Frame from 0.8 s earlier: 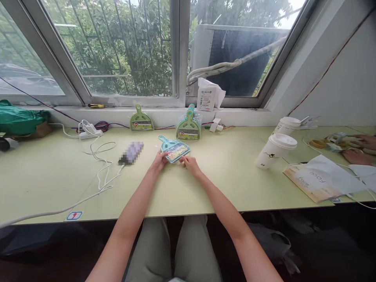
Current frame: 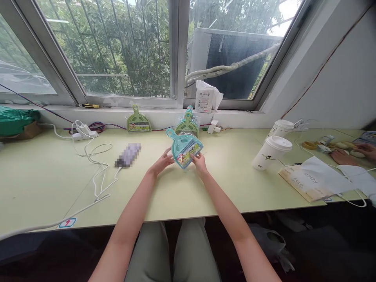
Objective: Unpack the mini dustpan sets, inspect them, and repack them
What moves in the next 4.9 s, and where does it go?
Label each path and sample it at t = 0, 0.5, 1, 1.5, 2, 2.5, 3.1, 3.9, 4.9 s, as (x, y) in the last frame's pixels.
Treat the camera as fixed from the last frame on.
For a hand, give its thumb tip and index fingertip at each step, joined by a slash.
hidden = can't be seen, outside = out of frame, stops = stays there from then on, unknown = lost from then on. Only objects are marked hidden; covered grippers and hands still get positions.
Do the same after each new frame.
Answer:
teal mini dustpan: (184, 148) (182, 153) (189, 149) (173, 154) (184, 162) (170, 161) (171, 162) (193, 168) hidden
teal brush with blue bristles: (186, 149) (184, 153) (190, 150) (174, 155) (185, 165) (201, 166) (204, 168) (194, 171) hidden
yellow printed label card: (190, 154) (188, 157) (193, 154) (214, 153) (224, 153) stops
clear plastic bag: (182, 147) (165, 148) (131, 147) (134, 146) stops
left hand: (173, 155)/(174, 146) (154, 148)/(156, 146) (151, 147)/(142, 141) (164, 148)/(165, 150) (182, 156)/(184, 150) (161, 153)/(160, 156) (160, 155)/(158, 159) (177, 162)/(181, 160) unknown
right hand: (190, 153)/(193, 151) (189, 154)/(192, 151) (194, 153)/(197, 151) (211, 150)/(204, 152) (188, 153)/(186, 154) (204, 152)/(202, 156) (200, 160)/(202, 159) (185, 163)/(187, 163) (216, 156)/(215, 151)

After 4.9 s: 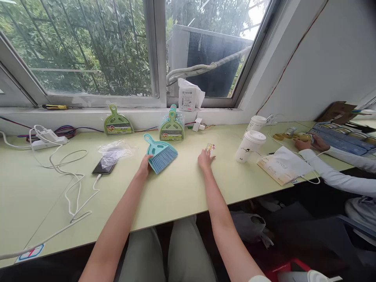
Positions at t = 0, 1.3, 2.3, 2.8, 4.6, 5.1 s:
teal mini dustpan: hidden (158, 154) (163, 151) (169, 151) (166, 152) (166, 151)
teal brush with blue bristles: hidden (159, 154) (164, 151) (171, 151) (167, 152) (167, 151)
yellow printed label card: (210, 150) (180, 153) (169, 154) (175, 154) (170, 157) (170, 155)
clear plastic bag: (115, 151) (115, 151) (115, 151) (115, 151) (145, 142) (148, 139)
right hand: (202, 154)/(201, 149) (182, 153)/(180, 148) (172, 154)/(177, 148) (176, 155)/(179, 152) (170, 158)/(172, 156) (171, 157)/(173, 154)

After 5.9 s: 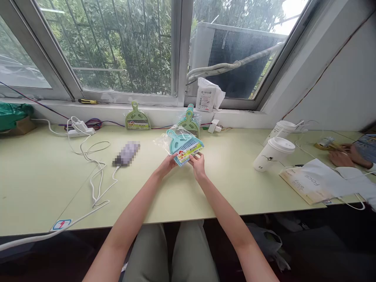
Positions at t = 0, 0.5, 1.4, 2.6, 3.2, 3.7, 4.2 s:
teal mini dustpan: (184, 146) (185, 145) (187, 144) (177, 146) (182, 152) (182, 140) (139, 123)
teal brush with blue bristles: (186, 146) (186, 145) (188, 144) (178, 147) (183, 153) (182, 142) (139, 125)
yellow printed label card: (190, 152) (189, 152) (191, 152) (180, 152) (183, 160) (181, 149) (139, 131)
clear plastic bag: (175, 139) (177, 138) (186, 141) (178, 148) (183, 154) (182, 141) (139, 124)
left hand: (177, 152)/(181, 151) (181, 155)/(183, 152) (183, 156)/(186, 151) (173, 153)/(171, 149) (177, 160)/(180, 158) (171, 149)/(167, 140) (129, 130)/(129, 131)
right hand: (189, 154)/(194, 152) (190, 154)/(193, 148) (190, 153)/(194, 149) (192, 154)/(193, 151) (194, 156)/(196, 150) (191, 150)/(196, 146) (152, 131)/(152, 127)

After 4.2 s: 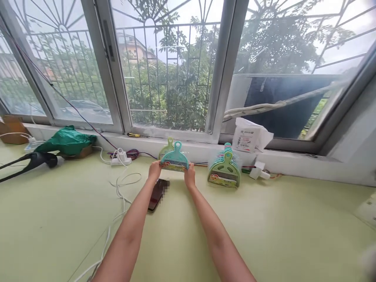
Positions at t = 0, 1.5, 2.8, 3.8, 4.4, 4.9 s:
green mini dustpan: (224, 172) (228, 168) (218, 204) (246, 207) (220, 209) (237, 227)
green brush with gray bristles: (224, 175) (227, 170) (218, 205) (247, 208) (221, 211) (235, 235)
yellow printed label card: (223, 181) (224, 178) (222, 212) (258, 221) (254, 224) (316, 247)
clear plastic bag: (224, 173) (227, 168) (214, 206) (164, 178) (175, 190) (175, 190)
left hand: (164, 165)/(164, 166) (207, 206)/(208, 198) (203, 199)/(206, 194) (156, 189)/(144, 187) (205, 197)/(205, 194) (223, 210)/(224, 201)
right hand: (186, 168)/(187, 163) (244, 178)/(245, 178) (229, 213)/(225, 218) (253, 214)/(256, 209) (248, 214)/(247, 215) (238, 213)/(235, 211)

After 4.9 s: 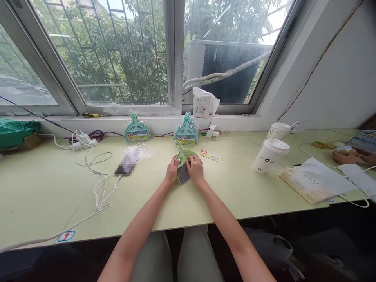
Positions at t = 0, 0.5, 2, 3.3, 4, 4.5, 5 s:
green mini dustpan: (184, 164) (176, 162) (196, 171) (188, 165) (173, 160) stops
green brush with gray bristles: (183, 169) hidden (196, 174) (189, 168) (174, 162) stops
yellow printed label card: (210, 157) (210, 157) (210, 157) (204, 155) (194, 161) (197, 161) (194, 156)
left hand: (177, 159)/(180, 155) (167, 156)/(170, 155) (183, 167)/(183, 169) (184, 164)/(182, 156) (170, 160)/(166, 156) stops

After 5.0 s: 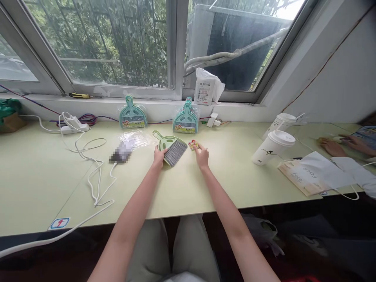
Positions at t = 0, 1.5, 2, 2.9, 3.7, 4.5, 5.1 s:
green mini dustpan: (171, 149) (186, 144) (184, 154) (181, 148) (182, 143) (189, 138) (174, 142)
green brush with gray bristles: (173, 150) (188, 144) (186, 154) (182, 148) (184, 143) (190, 139) (175, 143)
yellow printed label card: (194, 146) (191, 146) (190, 153) (185, 150) (188, 145) (192, 142) (176, 146)
clear plastic bag: (135, 140) (153, 144) (150, 145) (161, 136) (172, 131) (187, 136) (173, 142)
left hand: (167, 149)/(163, 144) (161, 149)/(159, 148) (156, 149)/(156, 150) (166, 145)/(166, 146) (175, 146)/(173, 139) (184, 149)/(186, 146) (167, 149)/(169, 146)
right hand: (193, 146)/(194, 142) (192, 148)/(194, 147) (192, 153)/(192, 151) (186, 150)/(188, 148) (187, 148)/(188, 146) (191, 145)/(193, 143) (191, 151)/(189, 146)

